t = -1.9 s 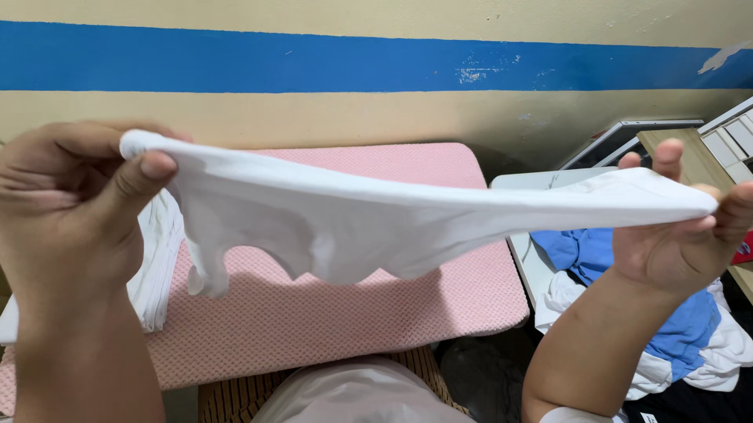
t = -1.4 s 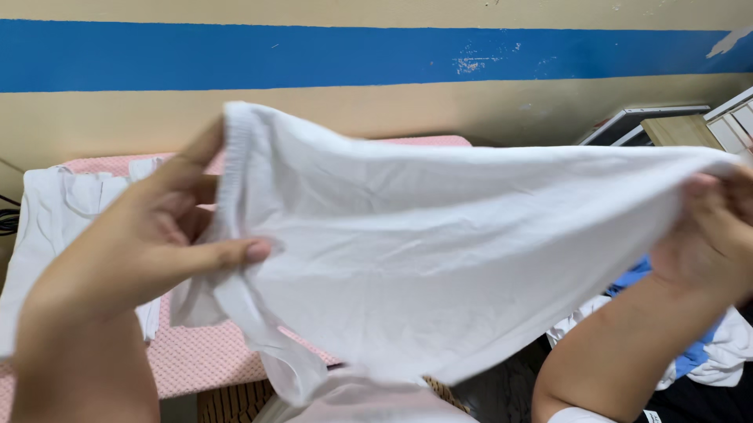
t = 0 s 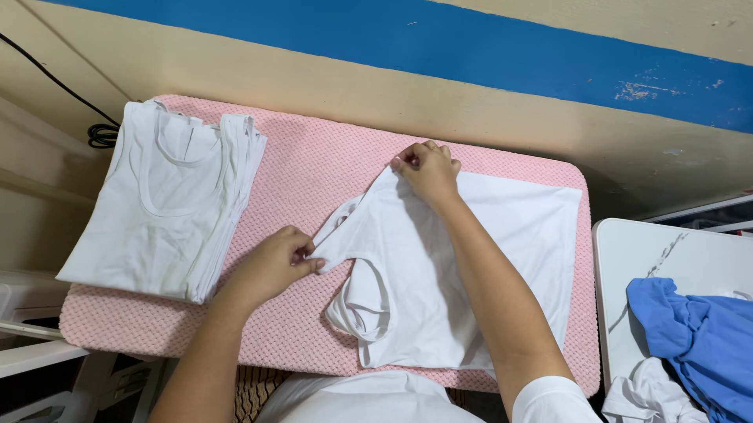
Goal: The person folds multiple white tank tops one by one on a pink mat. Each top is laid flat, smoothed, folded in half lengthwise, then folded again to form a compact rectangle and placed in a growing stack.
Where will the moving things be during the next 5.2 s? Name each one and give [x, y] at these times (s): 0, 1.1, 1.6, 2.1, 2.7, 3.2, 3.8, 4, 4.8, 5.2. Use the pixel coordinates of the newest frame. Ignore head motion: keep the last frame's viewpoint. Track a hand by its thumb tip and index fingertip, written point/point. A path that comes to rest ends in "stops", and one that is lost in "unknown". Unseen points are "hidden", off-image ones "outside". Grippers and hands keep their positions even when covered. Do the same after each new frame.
white tank top: [453, 273] [454, 248] [449, 253] [446, 250] [450, 258] [433, 244] [434, 270] [429, 277] [432, 265] [441, 253]
left hand: [324, 263]/[311, 254] [378, 291]/[374, 256] [282, 276]/[274, 252] [277, 274]/[272, 265] [275, 277]/[278, 262] [363, 348]/[367, 324] [343, 369]/[347, 348] [357, 368]/[347, 341] [416, 146]/[406, 149] [428, 142]/[418, 132]
right hand: [394, 164]/[403, 163] [407, 274]/[409, 245] [426, 307]/[431, 281] [373, 359]/[374, 344] [399, 364]/[388, 354] [554, 378]/[563, 382] outside/[589, 420] [570, 414]/[574, 406] [595, 198]/[598, 205] [589, 183]/[603, 183]

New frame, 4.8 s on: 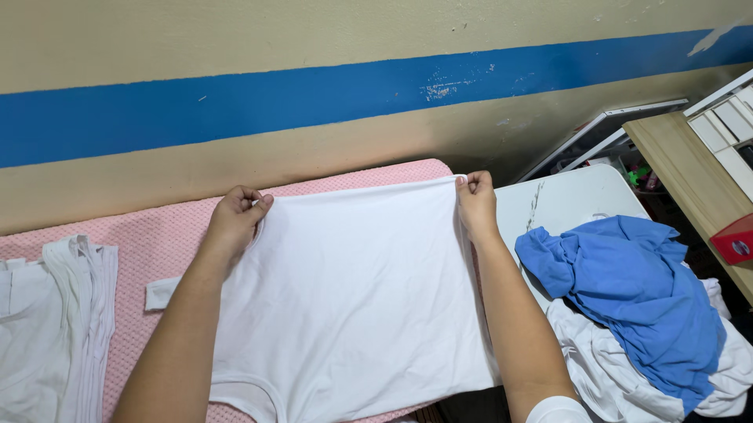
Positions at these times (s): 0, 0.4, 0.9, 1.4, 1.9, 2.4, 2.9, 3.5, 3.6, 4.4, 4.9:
white tank top: [341, 300] [344, 285] [346, 283] [346, 283] [346, 283] [342, 286] [346, 288] [346, 291] [346, 292] [350, 298] [347, 281]
left hand: [272, 198]/[267, 202] [283, 189]/[270, 182] [330, 215]/[318, 190] [236, 239]/[216, 229] [159, 259]/[146, 239] outside/[296, 392] outside/[287, 412] [206, 378]/[170, 374] [184, 375]/[150, 376] [350, 318]/[338, 289] [394, 354]/[370, 292]
right hand: [457, 177]/[463, 182] [445, 167]/[455, 163] [355, 211]/[365, 180] [435, 201]/[451, 176] [434, 237]/[448, 208] [484, 352]/[493, 331] [514, 364]/[510, 340] [455, 328]/[462, 314] [404, 331]/[411, 303] [362, 380]/[352, 352] [476, 263]/[482, 262]

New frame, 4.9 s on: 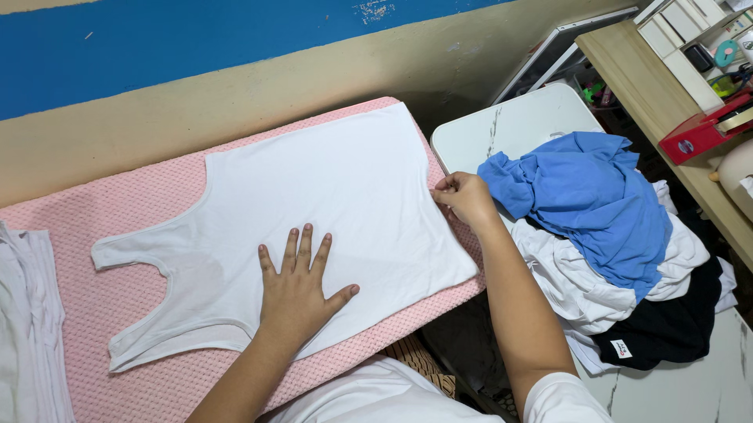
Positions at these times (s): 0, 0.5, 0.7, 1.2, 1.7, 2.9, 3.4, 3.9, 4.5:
left hand: [356, 288]/[328, 234] [357, 287]/[329, 234] [358, 288]/[332, 234] [376, 331]/[377, 275] [357, 335]/[353, 324] [306, 221]/[291, 192] [224, 173]/[197, 148] [277, 170]/[263, 142] [227, 158]/[220, 148]
right hand: [431, 194]/[437, 192] [431, 183]/[433, 184] [440, 179]/[441, 179] [444, 208]/[447, 206] [456, 267]/[465, 242] [333, 220]/[336, 188] [373, 150]/[398, 117] [353, 145]/[364, 114] [398, 116]/[399, 103]

